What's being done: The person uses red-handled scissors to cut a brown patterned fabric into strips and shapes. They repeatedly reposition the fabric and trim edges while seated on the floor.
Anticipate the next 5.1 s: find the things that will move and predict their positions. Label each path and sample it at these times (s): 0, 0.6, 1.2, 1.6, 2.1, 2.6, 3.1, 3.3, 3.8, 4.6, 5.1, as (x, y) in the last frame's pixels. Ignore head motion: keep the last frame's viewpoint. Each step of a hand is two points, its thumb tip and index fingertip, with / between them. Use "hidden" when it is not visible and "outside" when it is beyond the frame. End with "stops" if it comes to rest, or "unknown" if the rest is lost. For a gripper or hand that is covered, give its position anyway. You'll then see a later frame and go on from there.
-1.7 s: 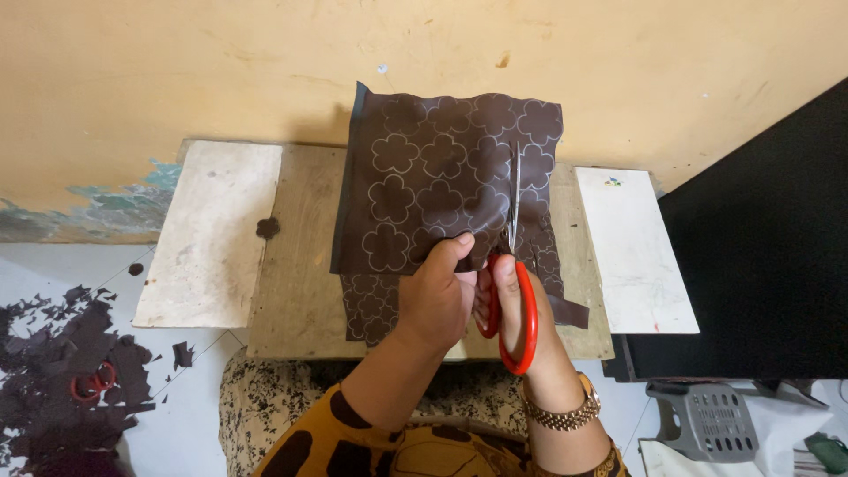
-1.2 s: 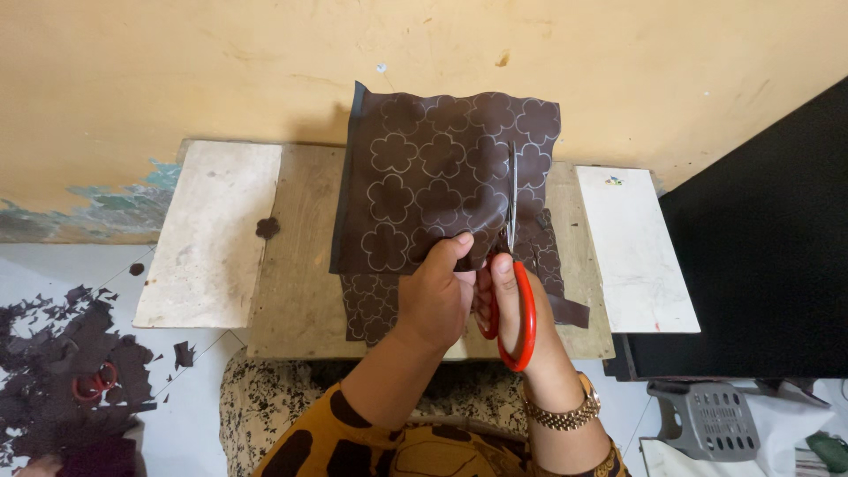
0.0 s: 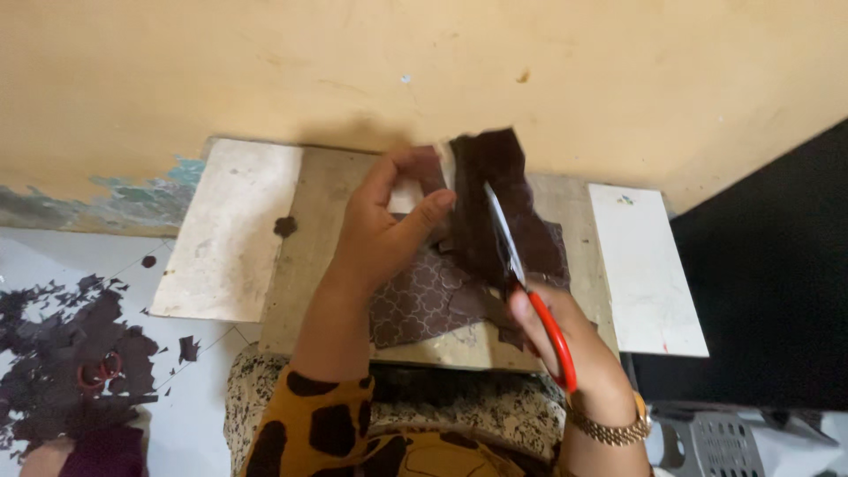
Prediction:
red-handled scissors: (522, 284) (525, 305) (522, 315) (516, 319) (508, 321) (507, 319) (506, 317) (507, 317) (517, 319) (531, 348) (529, 347)
brown flower-patterned fabric sheet: (493, 205) (467, 259) (466, 279) (465, 287) (464, 294) (465, 289) (464, 289) (464, 287) (459, 298) (465, 312) (466, 312)
left hand: (441, 200)/(448, 189) (465, 235)/(481, 209) (469, 258)/(480, 249) (474, 262)/(475, 259) (470, 267)/(468, 262) (469, 258)/(473, 251) (469, 256)/(472, 252) (470, 255)/(473, 250) (469, 259)/(484, 256) (475, 274)/(484, 269) (477, 271)/(480, 274)
right hand: (518, 295)/(524, 328) (521, 317)/(519, 344) (522, 334)/(512, 356) (514, 337)/(501, 352) (502, 343)/(490, 350) (504, 340)/(495, 351) (502, 337)/(491, 346) (501, 333)/(493, 348) (507, 343)/(486, 339) (505, 349)/(480, 315) (513, 361)/(471, 309)

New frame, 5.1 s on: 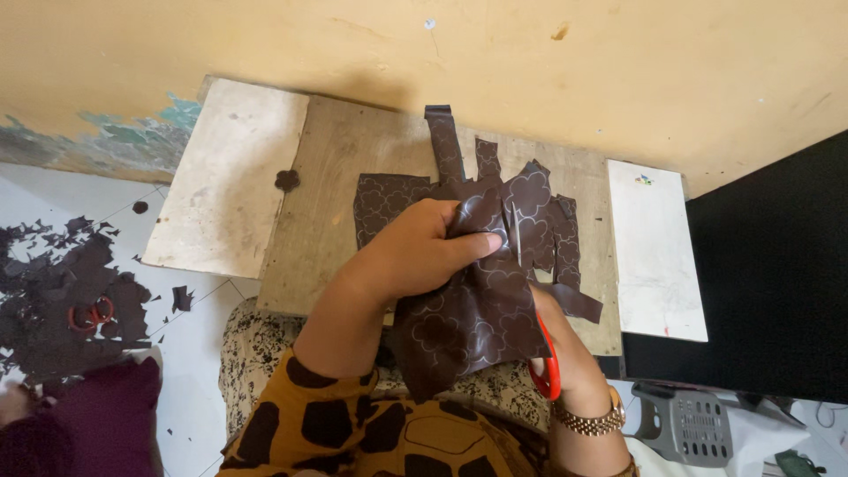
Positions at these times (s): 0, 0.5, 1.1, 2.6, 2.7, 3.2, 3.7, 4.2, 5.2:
red-handled scissors: (539, 325) (529, 304) (529, 305) (518, 378) (521, 378) (532, 373) (531, 373) (533, 360) (533, 349)
brown flower-patterned fabric sheet: (477, 285) (475, 284) (478, 280) (509, 276) (509, 275) (507, 277) (507, 277) (492, 278) (484, 274)
left hand: (493, 243)/(495, 247) (494, 246)/(480, 252) (491, 236)/(486, 243) (516, 226)/(529, 221) (515, 225)/(529, 221) (510, 227)/(524, 226) (510, 224)/(525, 223) (499, 228)/(510, 226) (497, 214)/(494, 225)
right hand: (524, 338)/(480, 281) (521, 329)/(485, 281) (511, 320)/(475, 279) (495, 272)/(489, 234) (496, 269)/(489, 232) (494, 259)/(485, 224) (491, 255)/(480, 223) (482, 255)/(469, 227) (492, 300)/(480, 294)

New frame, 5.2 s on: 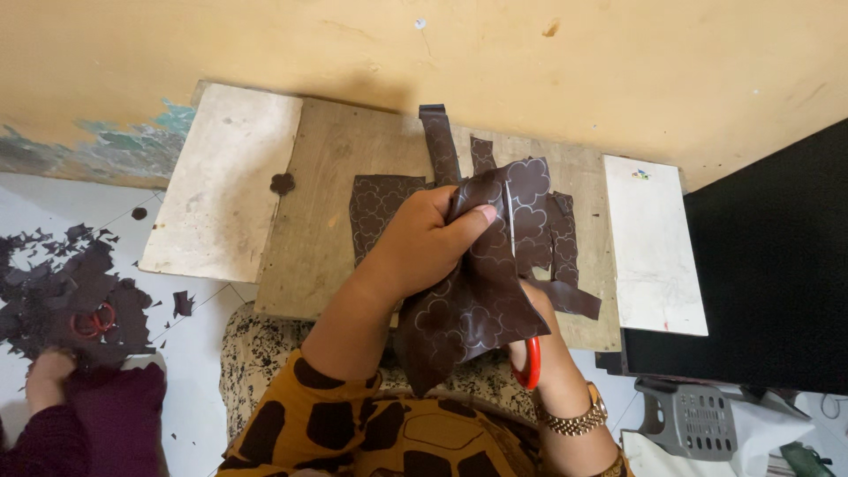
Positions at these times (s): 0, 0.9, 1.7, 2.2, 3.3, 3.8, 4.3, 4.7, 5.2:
red-handled scissors: (531, 347) (535, 316) (522, 294) (519, 290) (516, 282) (508, 273) (500, 254) (501, 251) (538, 234)
brown flower-patterned fabric sheet: (480, 273) (478, 279) (475, 283) (473, 287) (471, 287) (459, 282) (455, 271) (448, 274) (463, 257)
right hand: (489, 299)/(478, 293) (502, 320)/(483, 287) (498, 297)/(479, 298) (494, 297)/(474, 285) (499, 292)/(480, 288) (495, 288)/(483, 295) (489, 267)/(478, 283) (488, 263)/(486, 281) (497, 262)/(487, 246)

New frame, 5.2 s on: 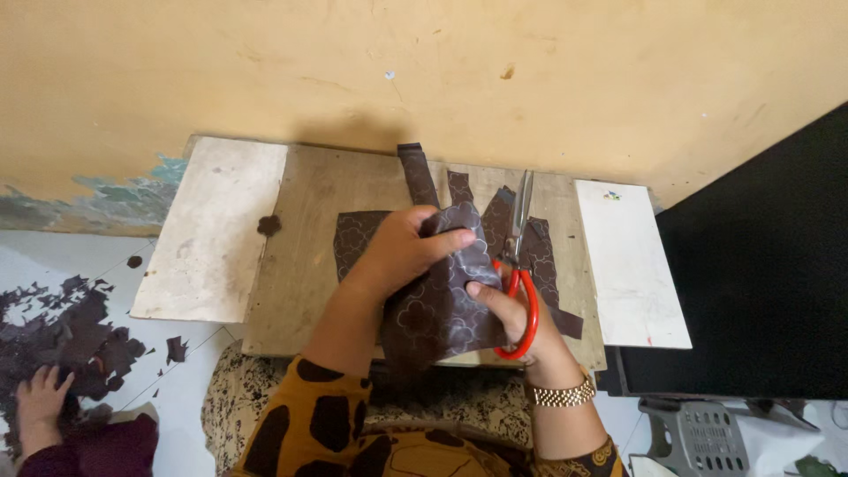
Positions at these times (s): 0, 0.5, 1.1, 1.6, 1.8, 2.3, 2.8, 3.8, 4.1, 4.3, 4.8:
red-handled scissors: (514, 258) (601, 183) (551, 214) (469, 279) (490, 281) (496, 284) (496, 277) (493, 285) stops
brown flower-patterned fabric sheet: (444, 285) (481, 178) (441, 159) (408, 165) (439, 161) (449, 165) (447, 166) (439, 175) (438, 174) (433, 172) (427, 176)
left hand: (466, 238)/(456, 239) (425, 198)/(448, 217) (429, 211)/(443, 191) (418, 191)/(426, 178) (450, 201)/(461, 193) (460, 211)/(470, 187) (463, 212)/(476, 196) (468, 222)/(471, 210) (465, 223)/(473, 212) (464, 223)/(472, 212) (461, 224)/(466, 209)
right hand: (476, 288)/(467, 273) (525, 214)/(519, 156) (505, 223)/(510, 230) (448, 301)/(436, 308) (469, 296)/(456, 296) (481, 301)/(464, 303) (485, 294)/(468, 301) (483, 311)/(462, 304) (486, 308)/(463, 307) stops

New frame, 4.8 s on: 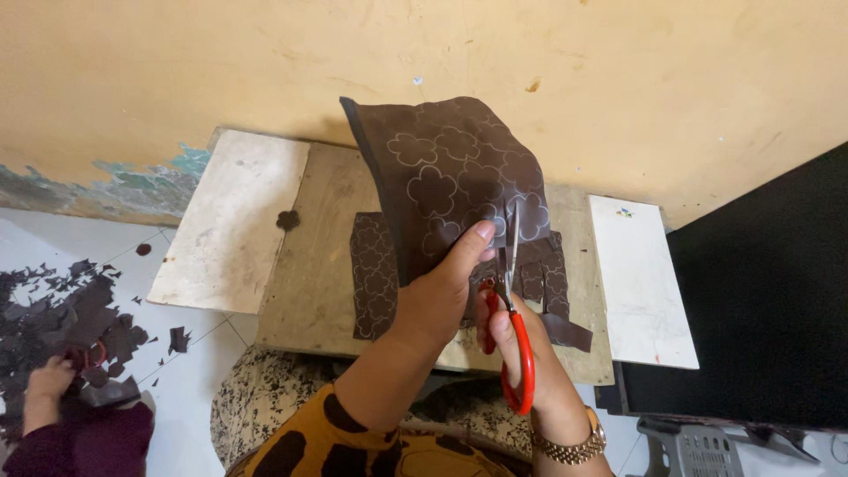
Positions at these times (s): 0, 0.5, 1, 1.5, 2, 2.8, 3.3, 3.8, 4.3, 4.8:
red-handled scissors: (507, 293) (508, 289) (501, 291) (506, 291) (502, 290) (507, 289) (507, 286) (505, 284) (504, 310) (502, 305)
brown flower-patterned fabric sheet: (453, 180) (459, 177) (448, 185) (452, 182) (449, 183) (463, 188) (473, 189) (475, 191) (447, 212) (461, 196)
left hand: (484, 229)/(488, 215) (487, 229)/(486, 212) (480, 224)/(476, 210) (484, 229)/(484, 217) (479, 225)/(475, 208) (488, 232)/(483, 215) (490, 236)/(484, 211) (491, 238)/(487, 220) (396, 222)/(426, 207) (463, 236)/(462, 208)
right hand: (500, 313)/(476, 316) (499, 309)/(480, 318) (497, 310)/(480, 327) (502, 306)/(480, 325) (497, 301)/(489, 329) (504, 298)/(488, 329) (506, 296)/(483, 331) (504, 293)/(482, 331) (500, 329)/(510, 349) (496, 320)/(495, 340)

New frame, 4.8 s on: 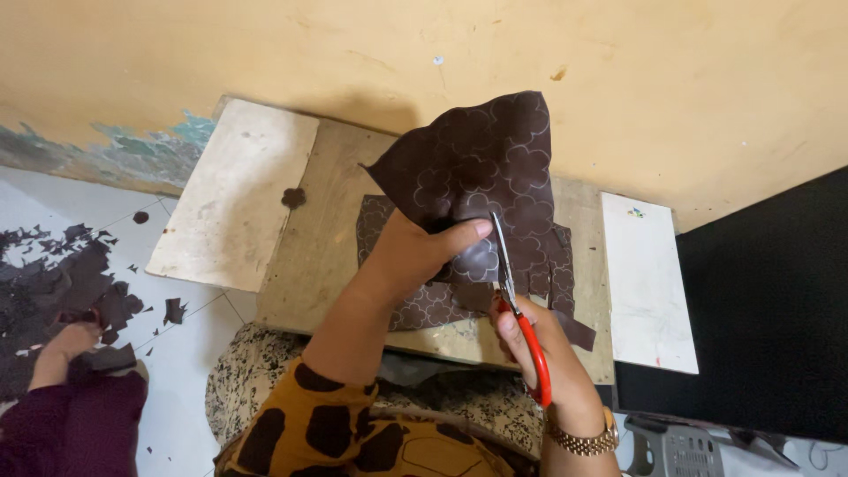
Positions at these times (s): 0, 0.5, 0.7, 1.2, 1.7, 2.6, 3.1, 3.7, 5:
red-handled scissors: (509, 299) (508, 293) (506, 291) (503, 291) (497, 287) (500, 287) (497, 290) (501, 294) (508, 296)
brown flower-patterned fabric sheet: (477, 186) (490, 189) (486, 186) (481, 186) (477, 180) (485, 189) (481, 188) (498, 202) (505, 203)
left hand: (477, 227)/(476, 198) (492, 235)/(485, 205) (491, 230)/(488, 203) (485, 226)/(484, 203) (482, 222)/(482, 200) (489, 223)/(483, 196) (482, 217)/(475, 174) (493, 226)/(486, 197) (498, 230)/(497, 193)
right hand: (503, 315)/(499, 334) (507, 310)/(482, 324) (505, 312)/(478, 318) (501, 309)/(482, 327) (489, 296)/(478, 325) (495, 294)/(473, 320) (493, 302)/(472, 325) (503, 301)/(470, 322) (506, 304)/(478, 320)

